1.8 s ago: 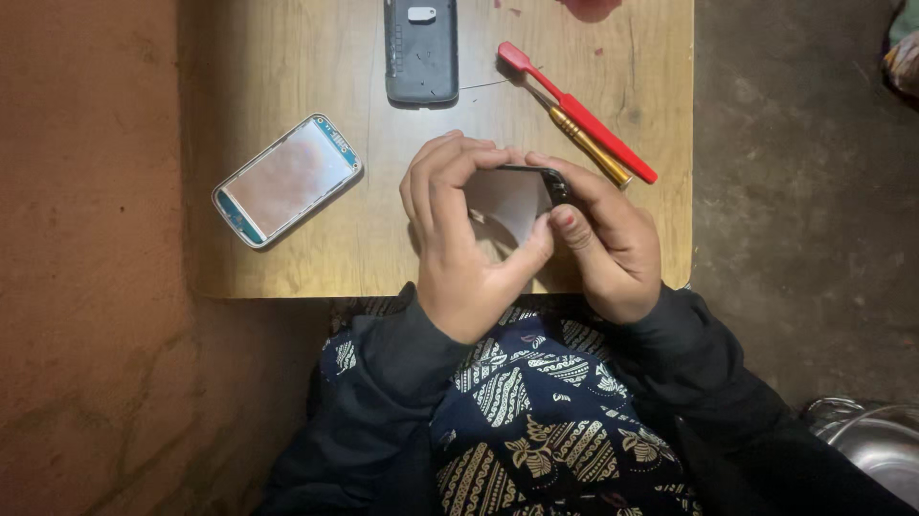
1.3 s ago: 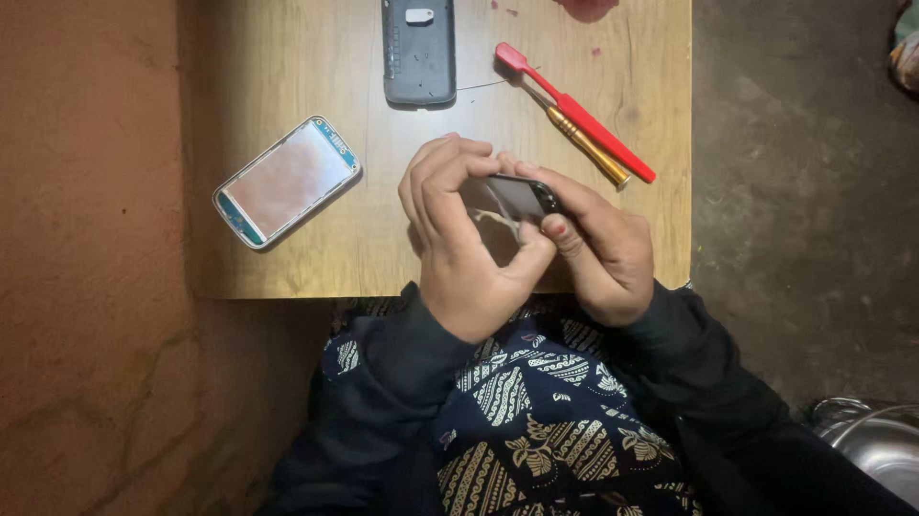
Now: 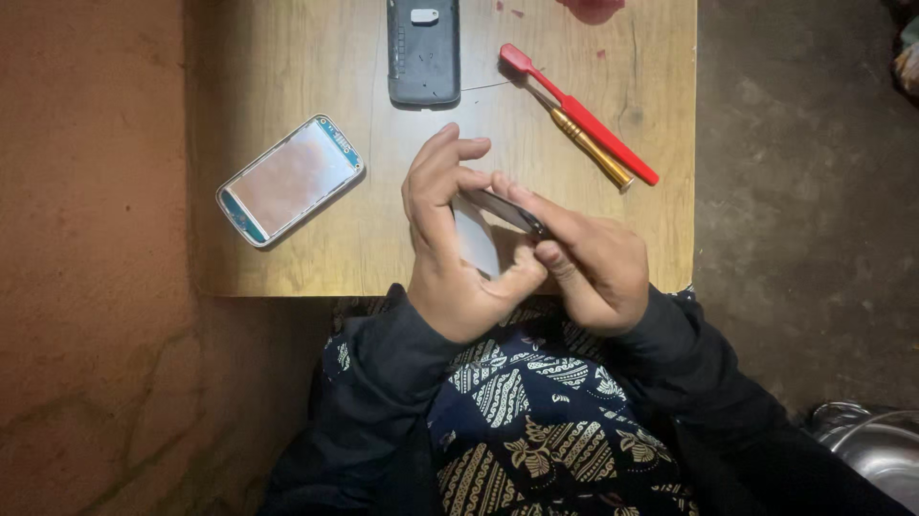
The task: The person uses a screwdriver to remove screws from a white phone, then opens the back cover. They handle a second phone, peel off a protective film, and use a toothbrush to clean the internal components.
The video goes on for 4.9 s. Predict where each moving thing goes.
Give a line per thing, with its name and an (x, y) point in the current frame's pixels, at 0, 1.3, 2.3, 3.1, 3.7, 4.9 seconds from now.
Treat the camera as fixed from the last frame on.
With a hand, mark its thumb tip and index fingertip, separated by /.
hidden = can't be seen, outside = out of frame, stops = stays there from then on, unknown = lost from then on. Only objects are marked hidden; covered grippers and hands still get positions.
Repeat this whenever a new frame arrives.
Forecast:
black phone display assembly with orange flex circuit: (503, 214) (573, 147) (553, 166) (507, 232) (532, 231) (521, 230)
translucent plastic film: (477, 236) (463, 175) hidden hidden hidden hidden
left hand: (526, 241)/(476, 171) (449, 200)/(385, 156) (477, 203)/(439, 150) (471, 234)/(473, 240) (507, 245)/(521, 244) (514, 253)/(461, 195)
right hand: (540, 240)/(526, 188) (658, 160)/(648, 116) (639, 178)/(626, 142) (548, 227)/(540, 205) (551, 259)/(546, 234) (542, 256)/(534, 232)

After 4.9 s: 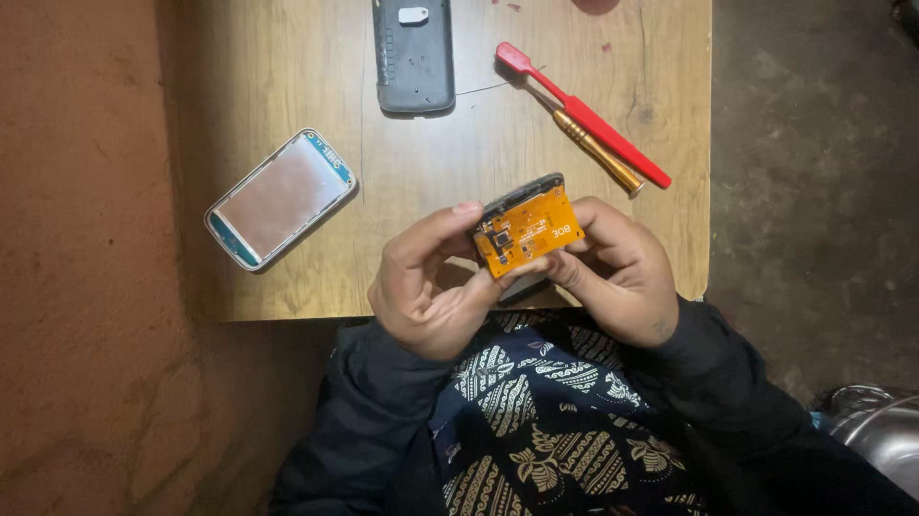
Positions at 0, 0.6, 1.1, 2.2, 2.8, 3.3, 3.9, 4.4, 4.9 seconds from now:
black phone display assembly with orange flex circuit: (526, 236) (507, 226) (498, 206) (496, 209) (496, 210) (465, 207) (458, 206) (480, 207) (495, 203)
red toothbrush: (583, 113) (583, 113) (588, 103) (563, 64) (528, 15) (637, 50) (644, 95) (566, 55) (524, 56)
gold screwdriver: (592, 145) (592, 145) (593, 132) (581, 145) (581, 145) (581, 145) (594, 119) (535, 58) (493, 79)
left hand: (518, 262)/(460, 206) (503, 235)/(470, 168) (476, 199)/(467, 154) (467, 207)/(473, 174) (471, 207)/(472, 176) (451, 218)/(440, 196) (452, 203)/(396, 199) (456, 215)/(423, 218) (467, 216)/(450, 207)
right hand: (548, 262)/(539, 237) (567, 209)/(555, 198) (610, 165)/(627, 143) (578, 94)/(589, 69) (537, 83)/(541, 49) (632, 100)/(652, 75) (631, 128)/(650, 101) (571, 87)/(589, 73) (522, 80)/(549, 87)

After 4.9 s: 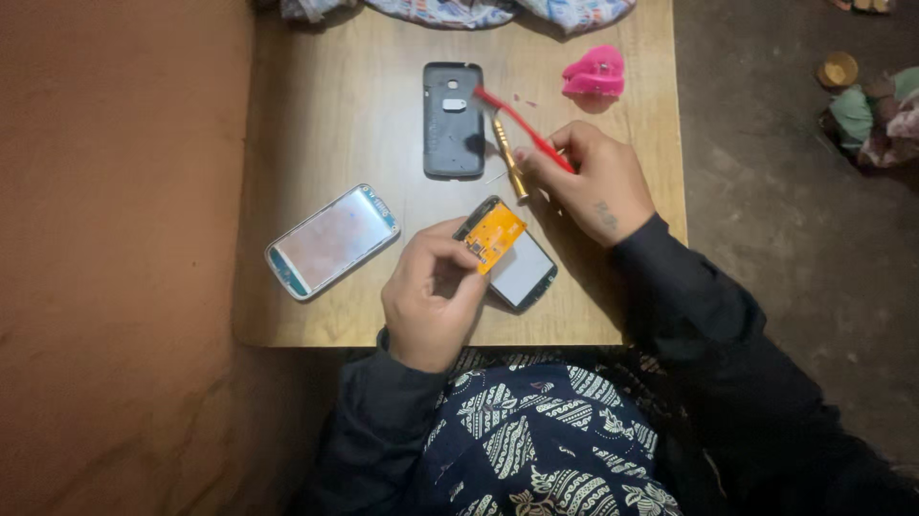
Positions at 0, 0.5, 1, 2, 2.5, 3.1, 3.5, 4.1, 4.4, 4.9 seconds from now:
black phone display assembly with orange flex circuit: (505, 255) (505, 255) (501, 240) (478, 222) stops
red toothbrush: (537, 139) (559, 199) (545, 187) (536, 254) (528, 265) (528, 264) (524, 272) (530, 260) stops
left hand: (480, 266)/(466, 257) (490, 271)/(473, 267) (473, 254)/(468, 236) (464, 242)/(459, 221) stops
right hand: (528, 157)/(549, 164) (533, 237)/(527, 237) (530, 224)/(519, 218) (544, 291)/(541, 242) (535, 294)/(533, 246) (540, 297)/(535, 250) stops

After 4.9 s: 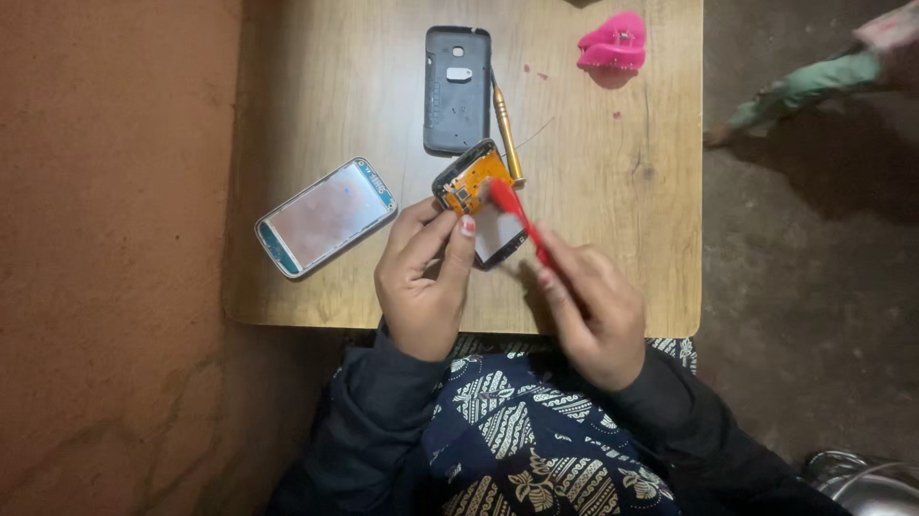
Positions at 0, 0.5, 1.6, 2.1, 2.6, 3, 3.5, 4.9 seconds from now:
red toothbrush: (537, 241) (525, 256) (522, 258) (521, 260) (520, 256) (544, 235) (546, 236) (529, 262)

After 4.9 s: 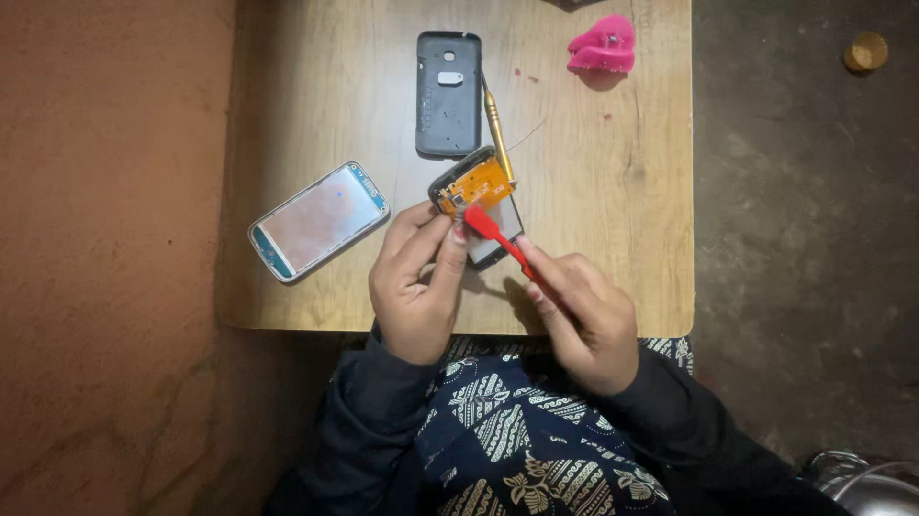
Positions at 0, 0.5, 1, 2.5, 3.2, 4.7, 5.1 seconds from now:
black phone display assembly with orange flex circuit: (478, 208) (478, 208) (471, 254) (485, 251) stops
red toothbrush: (524, 264) (527, 262) (554, 263) (545, 267) stops
left hand: (461, 232)/(463, 206) (460, 234)/(462, 210) (450, 246)/(457, 240) (467, 244)/(468, 231) stops
right hand: (542, 281)/(537, 234) (544, 281)/(542, 234) (564, 287)/(567, 253) stops

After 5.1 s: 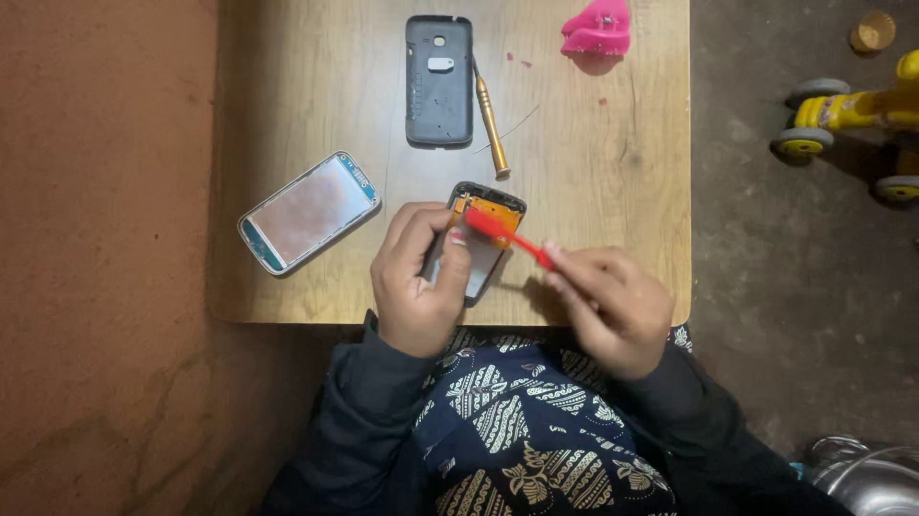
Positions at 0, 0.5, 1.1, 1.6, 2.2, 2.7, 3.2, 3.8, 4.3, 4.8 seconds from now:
red toothbrush: (540, 257) (536, 261) (551, 244) (545, 249) (544, 249) (551, 240) (552, 237) (541, 251) (543, 247) (535, 258)

